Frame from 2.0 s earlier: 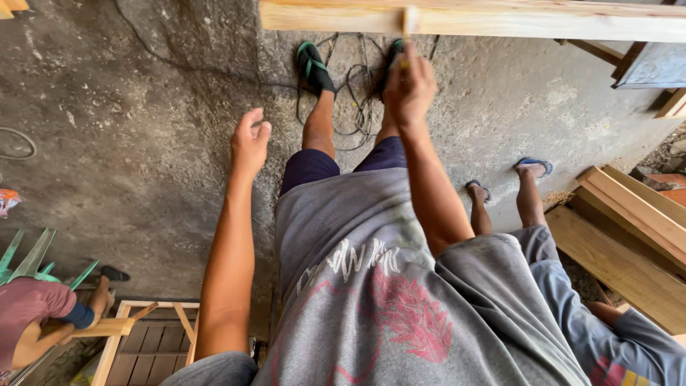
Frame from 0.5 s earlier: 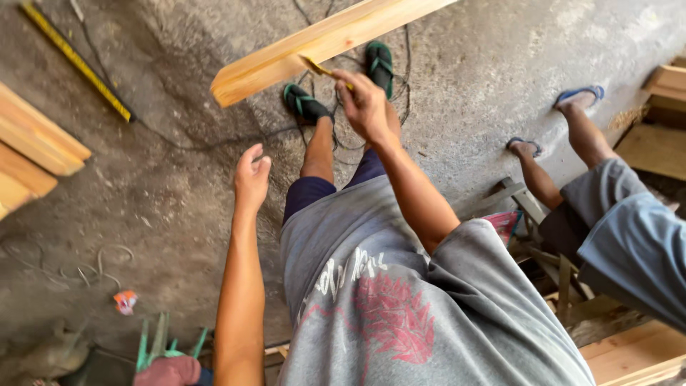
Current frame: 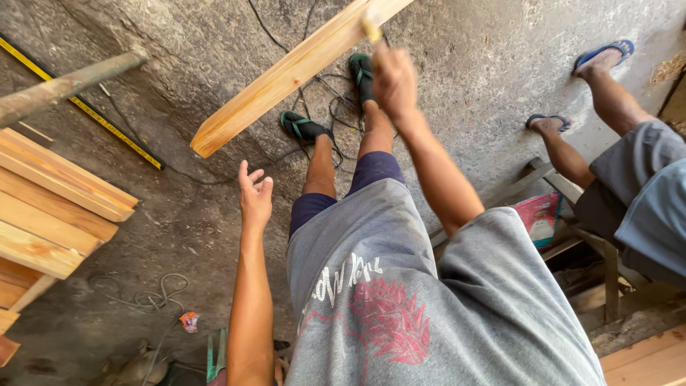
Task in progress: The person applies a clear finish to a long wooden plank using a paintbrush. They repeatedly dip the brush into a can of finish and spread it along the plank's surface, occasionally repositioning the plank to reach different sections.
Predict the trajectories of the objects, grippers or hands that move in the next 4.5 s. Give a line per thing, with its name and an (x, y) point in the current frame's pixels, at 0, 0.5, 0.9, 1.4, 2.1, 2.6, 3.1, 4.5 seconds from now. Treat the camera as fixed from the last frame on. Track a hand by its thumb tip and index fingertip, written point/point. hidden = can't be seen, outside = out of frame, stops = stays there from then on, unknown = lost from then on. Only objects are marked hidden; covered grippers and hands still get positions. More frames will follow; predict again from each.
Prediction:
yellow-handled paintbrush: (374, 34) outside outside outside hidden hidden hidden hidden
left hand: (269, 180)/(244, 163) (319, 129)/(291, 108) (354, 100)/(325, 76) (349, 91)/(321, 70) (405, 43)/(396, 58) (436, 37)/(415, 16) (443, 47)/(418, 24) (423, 105)/(404, 87)

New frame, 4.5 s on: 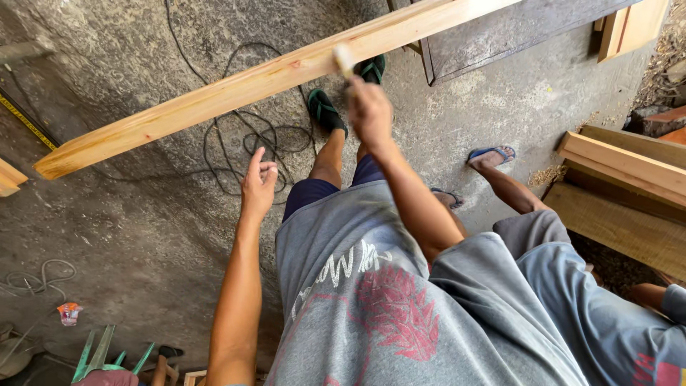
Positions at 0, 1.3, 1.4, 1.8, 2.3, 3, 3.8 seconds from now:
yellow-handled paintbrush: hidden hidden outside outside (455, 22) (385, 55) outside
left hand: (274, 170)/(262, 149) (409, 104)/(400, 80) (416, 103)/(409, 78) (401, 105)/(393, 80) (396, 108)/(386, 84) (379, 130)/(367, 109) (401, 113)/(387, 91)
right hand: (357, 94)/(355, 80) outside outside outside (454, 57)/(462, 38) (400, 80)/(399, 59) (541, 3)/outside

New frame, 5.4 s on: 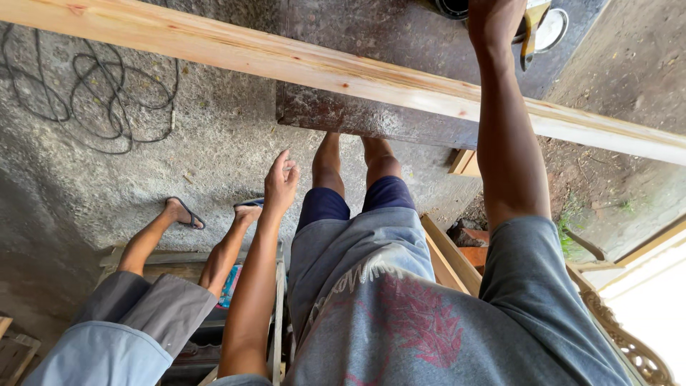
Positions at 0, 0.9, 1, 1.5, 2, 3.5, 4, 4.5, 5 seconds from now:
yellow-handled paintbrush: hidden (509, 89) (514, 115) (516, 129) (518, 142) (594, 163) (594, 165) (608, 165) (623, 164)
left hand: (296, 169)/(286, 150) (340, 149)/(337, 128) (350, 151)/(349, 131) (399, 168)/(402, 148) (396, 170)/(398, 150) (443, 172)/(445, 153) (504, 181)/(508, 164) (551, 163)/(569, 141) (578, 160)/(603, 136)
right hand: outside (535, 106)/(526, 106) (539, 133)/(533, 128) (614, 185)/(600, 189) (496, 162)/(512, 154) (600, 176)/(597, 173) (585, 179)/(593, 174) unknown

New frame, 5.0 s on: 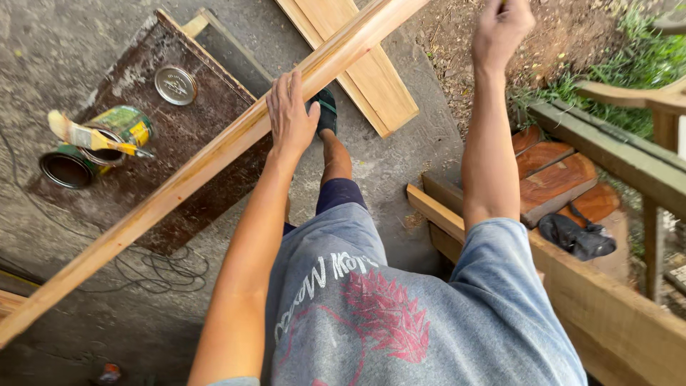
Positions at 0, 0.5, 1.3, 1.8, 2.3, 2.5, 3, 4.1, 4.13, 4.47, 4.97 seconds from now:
yellow-handled paintbrush: (312, 95) (303, 93) outside (2, 151) (40, 141) (32, 151) (289, 126) outside outside outside outside
left hand: (316, 106)/(294, 71) (248, 156)/(212, 137) (185, 275)/(172, 279) (185, 270)/(172, 272) (161, 268)/(142, 269) (147, 269)/(126, 269) (191, 229)/(174, 216) (350, 117)/(335, 102) (356, 114)/(340, 99) (448, 75)/(428, 58) (481, 37)/(457, 20)
right hand: outside/(483, 3) (325, 113)/(317, 102) outside (0, 154)/(0, 148) (39, 136)/(51, 133) (52, 143)/(64, 148) (324, 145)/(316, 139) outside outside outside outside

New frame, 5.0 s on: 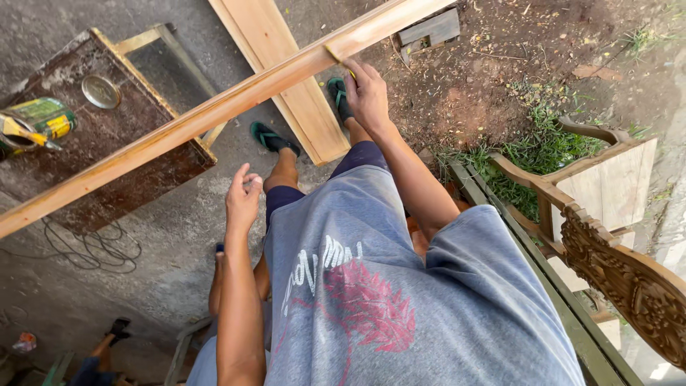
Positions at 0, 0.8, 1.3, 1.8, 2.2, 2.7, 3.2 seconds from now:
yellow-handled paintbrush: (339, 59) (395, 31) (431, 14) outside (279, 73) (93, 178) (11, 194)
left hand: (258, 182)/(246, 165) (262, 182)/(248, 168) (268, 185)/(255, 170) (267, 190)/(253, 175) (230, 230)/(213, 219) (194, 278)/(186, 273) (163, 295)/(167, 288)
right hand: (353, 78)/(350, 66) outside/(494, 0) (430, 31)/(433, 10) outside (289, 96)/(286, 83) (101, 182)/(97, 177) (20, 198)/(7, 188)

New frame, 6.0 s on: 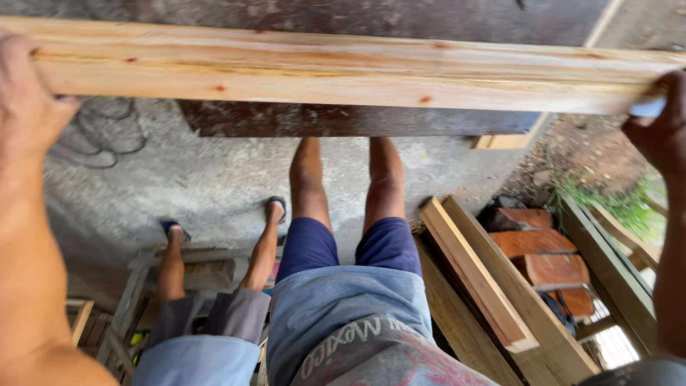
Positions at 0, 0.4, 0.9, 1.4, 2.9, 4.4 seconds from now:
long wooden plank: (354, 71) (333, 75) (326, 115) (344, 90) (204, 74) (204, 74)
yellow-handled paintbrush: (650, 107) (641, 112) (596, 143) (624, 84) (438, 90) hidden
left hand: (58, 100)/(30, 74) (47, 89)/(26, 69) (68, 124)/(43, 95) (71, 110)/(67, 73) (284, 92)/(245, 45) (225, 87)/(228, 44)
right hand: (605, 118)/(640, 81) (594, 120)/(620, 95) (588, 146)/(603, 126) (592, 89)/(602, 64) (498, 90)/(482, 87) unknown

